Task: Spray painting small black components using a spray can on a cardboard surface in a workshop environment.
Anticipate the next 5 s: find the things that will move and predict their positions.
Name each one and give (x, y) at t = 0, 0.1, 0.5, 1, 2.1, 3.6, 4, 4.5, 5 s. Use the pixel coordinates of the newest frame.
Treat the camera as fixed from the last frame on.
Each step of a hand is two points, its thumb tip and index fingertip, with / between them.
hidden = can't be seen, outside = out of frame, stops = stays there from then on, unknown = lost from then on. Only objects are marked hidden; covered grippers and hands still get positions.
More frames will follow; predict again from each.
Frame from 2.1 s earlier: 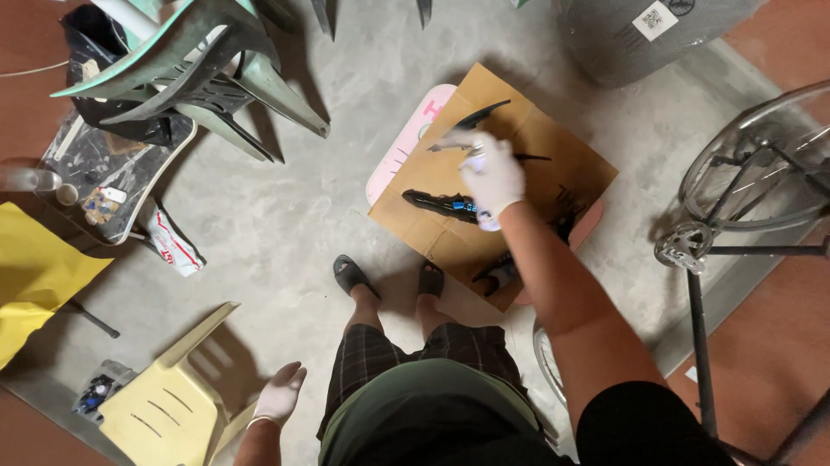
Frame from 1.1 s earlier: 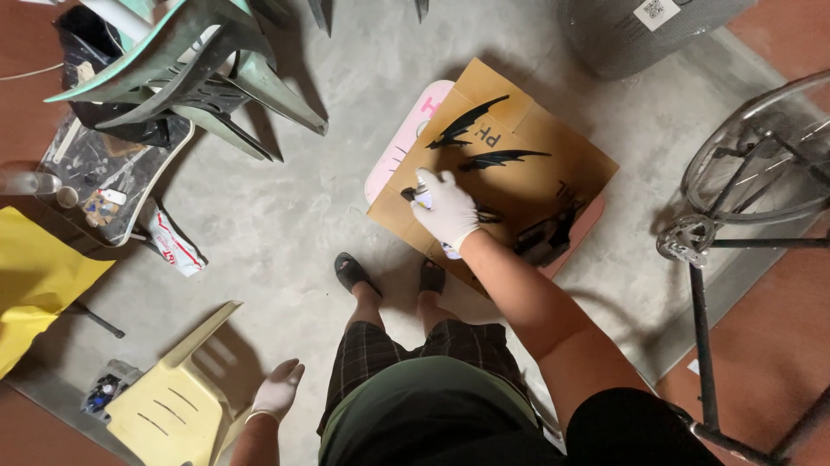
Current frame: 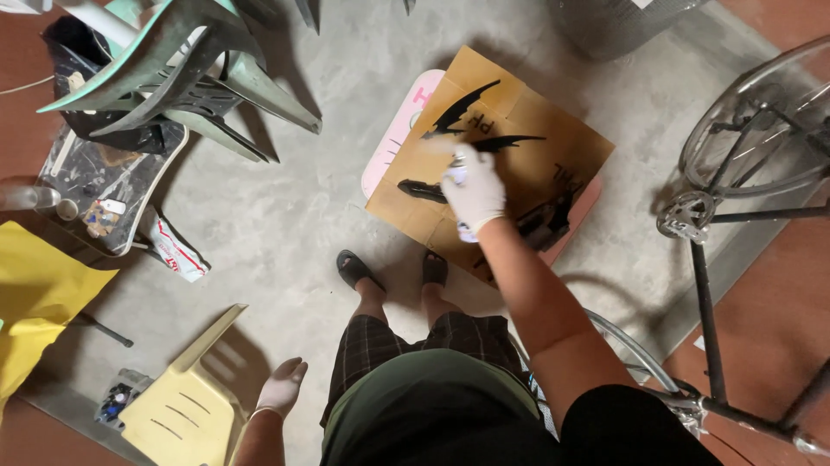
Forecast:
lavender spray paint can: (463, 202) (501, 200) (593, 208) (460, 227) (465, 230) (603, 217) (502, 242) (456, 287) (457, 292)
left hand: (304, 366)/(301, 361) (303, 366)/(300, 362) (307, 349)/(303, 343) (301, 354)/(297, 348) (302, 354)/(297, 349) (302, 347)/(297, 341) (303, 342)/(297, 336) (316, 341)/(310, 336) (312, 362)/(312, 355)
right hand: (451, 180)/(457, 153) (497, 171)/(506, 149) (595, 177)/(615, 163) (445, 203)/(455, 173) (453, 208)/(463, 180) (608, 191)/(632, 176) (493, 227)/(497, 205) (442, 294)/(443, 258) (440, 303)/(448, 271)

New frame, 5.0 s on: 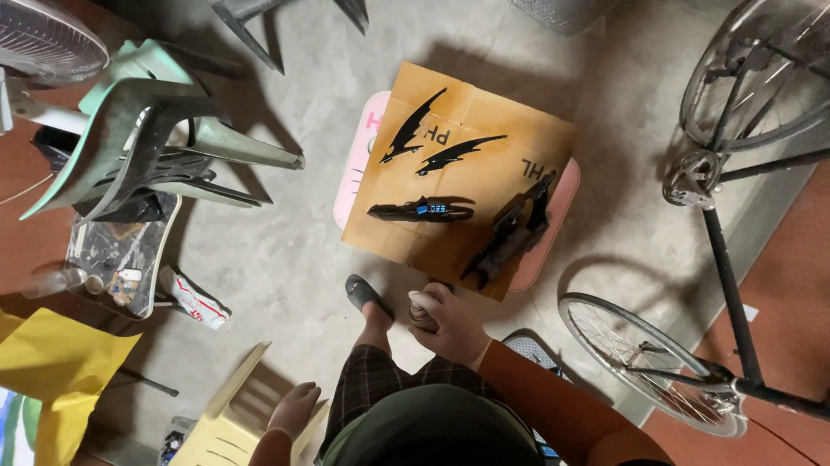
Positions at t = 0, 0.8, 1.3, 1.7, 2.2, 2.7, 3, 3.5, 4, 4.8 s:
lavender spray paint can: (425, 315) (585, 314) outside outside outside outside (534, 464) outside outside (504, 412)
left hand: (317, 396)/(319, 387) (306, 360)/(304, 353) (276, 381)/(278, 371) (273, 393)/(274, 388) (280, 388)/(281, 377) (305, 374)/(302, 364) (328, 377)/(325, 366) (338, 432)/(341, 426) (331, 392)/(325, 382) (415, 195)/(422, 191)
right hand: (411, 328)/(412, 295) (612, 276)/(620, 278) outside outside outside (518, 464)/(584, 463) (576, 448)/(567, 426) (559, 465)/(589, 441) outside/(589, 431) (523, 391)/(568, 365)

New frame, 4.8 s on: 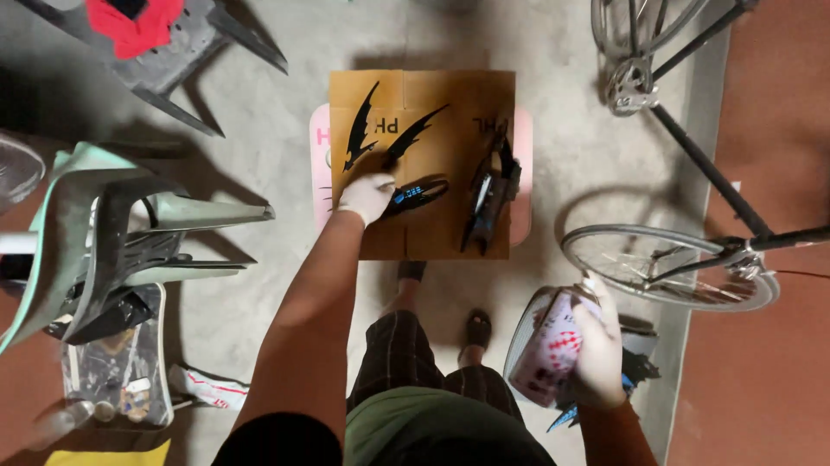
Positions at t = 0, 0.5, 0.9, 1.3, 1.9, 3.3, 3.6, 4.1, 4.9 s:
lavender spray paint can: (555, 344) (530, 331) (530, 326) (533, 321) (536, 324) (537, 325) (538, 329) (562, 352) (672, 351)
black two-pronged shell with blue decals: (402, 199) (404, 202) (405, 204) (406, 204) (407, 204) (414, 204) (405, 175) (362, 202) (342, 229)
left hand: (390, 185)/(395, 181) (376, 184)/(398, 183) (375, 190)/(392, 196) (391, 188)/(391, 201) (390, 189)/(389, 202) (398, 191)/(406, 198) (393, 178)/(399, 172) (356, 213)/(320, 164) (332, 250)/(331, 233)
right hand: (564, 316)/(595, 275) (543, 298)/(568, 275) (542, 288)/(565, 269) (548, 283)/(567, 265) (552, 289)/(569, 270) (552, 288)/(567, 270) (548, 289)/(562, 269) (562, 311)/(570, 282) (707, 325)/(714, 294)

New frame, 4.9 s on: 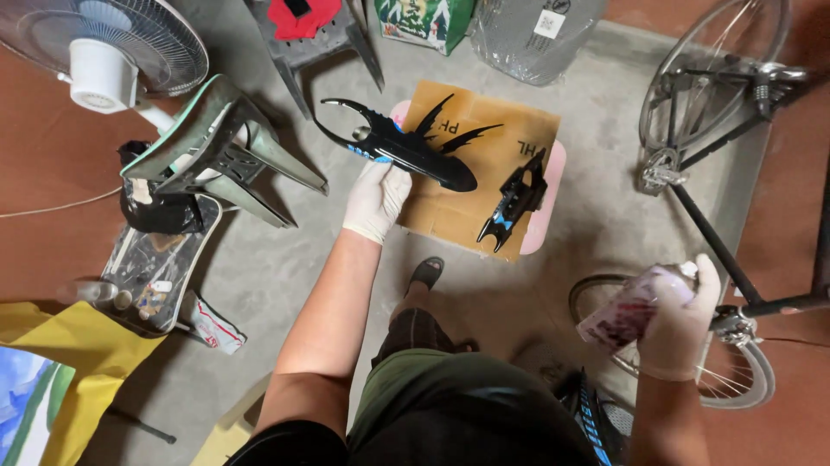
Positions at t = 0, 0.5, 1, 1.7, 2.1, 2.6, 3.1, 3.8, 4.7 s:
lavender spray paint can: (635, 308) (624, 339) (607, 320) (598, 316) (589, 317) (582, 252) (577, 236) (549, 322) (581, 304)
black two-pronged shell with blue decals: (402, 149) (411, 139) (417, 147) (413, 152) (432, 147) (472, 92) (491, 31) (432, 184) (441, 168)
left hand: (390, 158)/(394, 148) (398, 149)/(407, 139) (411, 148)/(408, 126) (411, 150)/(406, 119) (427, 150)/(420, 125) (462, 94)/(464, 77) (482, 36)/(483, 20) (426, 186)/(421, 173) (434, 189)/(427, 178)
right hand: (666, 281)/(678, 263) (653, 300)/(661, 282) (624, 301)/(661, 269) (610, 288)/(646, 262) (585, 290)/(627, 260) (554, 235)/(597, 204) (559, 217)/(592, 191) (537, 298)/(567, 268) (570, 273)/(616, 246)

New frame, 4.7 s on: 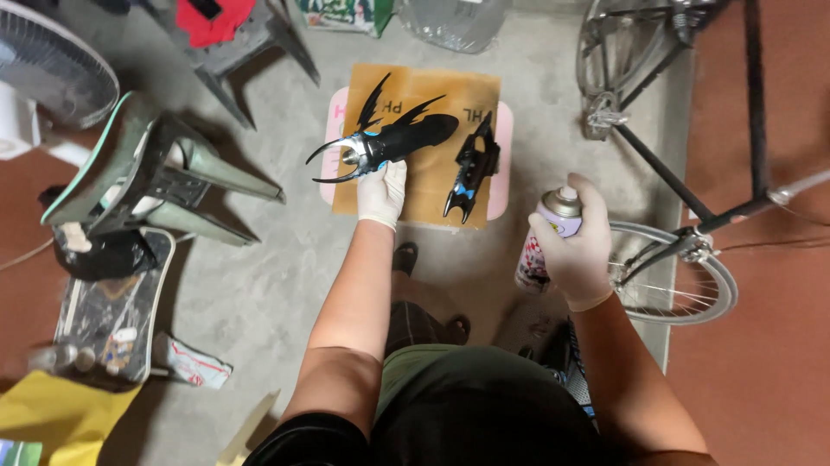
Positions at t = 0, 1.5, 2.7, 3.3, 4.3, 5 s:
lavender spray paint can: (547, 242) (608, 135) (615, 78) outside hidden outside
black two-pronged shell with blue decals: (389, 142) outside outside outside outside outside
left hand: (386, 165)/(377, 156) outside outside outside outside outside
right hand: (531, 215)/(569, 177) (603, 111)/(659, 74) (605, 46)/outside outside unknown

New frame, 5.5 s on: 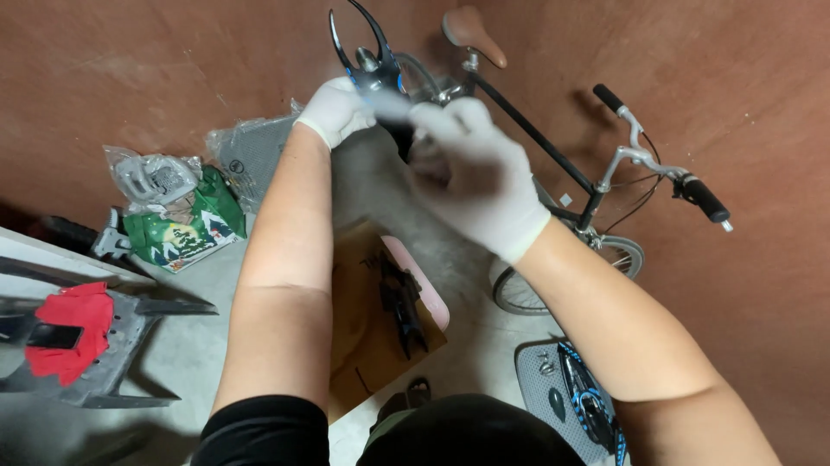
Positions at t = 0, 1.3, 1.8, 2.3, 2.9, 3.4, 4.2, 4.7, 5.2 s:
lavender spray paint can: (444, 175) (457, 107) (433, 108) (459, 208) (496, 175) (472, 238) (502, 170) (484, 278) (465, 256)
black two-pronged shell with blue decals: (384, 91) (387, 110) (385, 109) (373, 105) (354, 98) (347, 100) (344, 91) (327, 76) (331, 81)
left hand: (374, 110)/(377, 94) (370, 119)/(371, 106) (370, 116)/(376, 108) (364, 107)/(367, 96) (336, 108)/(351, 79) (340, 105)/(345, 81) (328, 102)/(339, 78) (307, 91)/(309, 79) (316, 92)/(313, 77)
right hand: (431, 172)/(419, 127) (438, 93)/(438, 29) (412, 100)/(418, 41) (445, 205)/(445, 173) (473, 171)/(476, 107) (445, 224)/(447, 180) (479, 163)/(482, 100) (457, 274)/(457, 228) (436, 253)/(444, 196)

